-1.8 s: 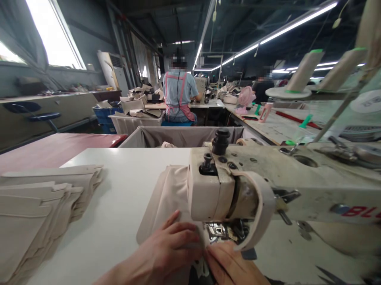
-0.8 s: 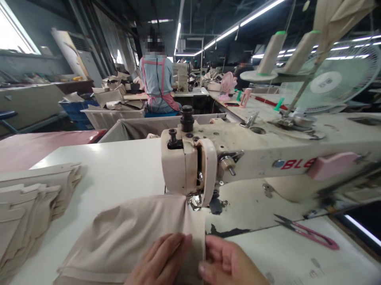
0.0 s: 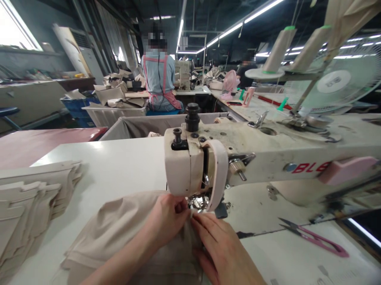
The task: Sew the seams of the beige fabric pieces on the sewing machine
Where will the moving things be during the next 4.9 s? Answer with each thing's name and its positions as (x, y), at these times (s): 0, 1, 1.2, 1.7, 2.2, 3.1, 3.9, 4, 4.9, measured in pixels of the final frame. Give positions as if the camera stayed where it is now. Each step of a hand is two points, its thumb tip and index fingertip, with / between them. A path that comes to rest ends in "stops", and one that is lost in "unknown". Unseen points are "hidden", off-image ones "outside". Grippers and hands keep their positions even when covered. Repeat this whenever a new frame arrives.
beige fabric piece: (128, 234) (130, 230) (127, 225) (129, 221) (130, 210) (132, 207) (131, 208) stops
right hand: (204, 248)/(189, 222) (199, 235)/(187, 224) (201, 236)/(188, 221) (207, 258)/(188, 236) (207, 244)/(186, 227) (206, 245)/(189, 220) (216, 237)/(193, 214) (215, 237)/(192, 214) (213, 232)/(192, 211)

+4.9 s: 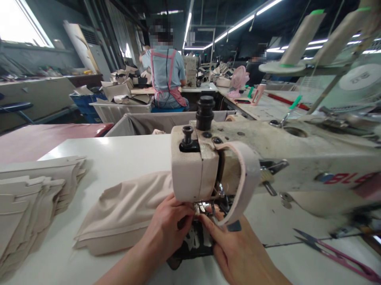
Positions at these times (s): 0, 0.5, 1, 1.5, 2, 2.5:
beige fabric piece: (131, 210) (131, 210) (132, 209) (132, 207) (132, 202) (133, 200)
left hand: (191, 214)/(195, 222) (191, 212)/(195, 220) (190, 212)/(195, 216) (189, 212)/(194, 217) (188, 203)/(193, 206) (189, 200)/(190, 208)
right hand: (220, 239)/(198, 215) (220, 238)/(197, 212) (225, 237)/(202, 217) (220, 230)/(198, 213) (223, 231)/(201, 213) (224, 232)/(203, 216)

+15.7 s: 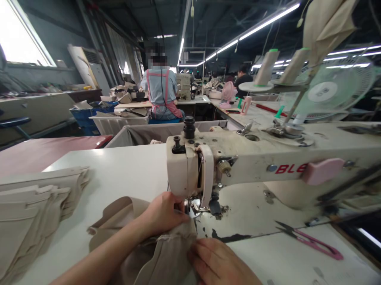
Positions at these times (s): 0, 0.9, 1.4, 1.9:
beige fabric piece: (149, 249) (151, 229) (154, 215) (148, 214)
right hand: (199, 270)/(190, 257) (195, 239)/(187, 237) (198, 247)/(188, 225) (202, 250)/(186, 225)

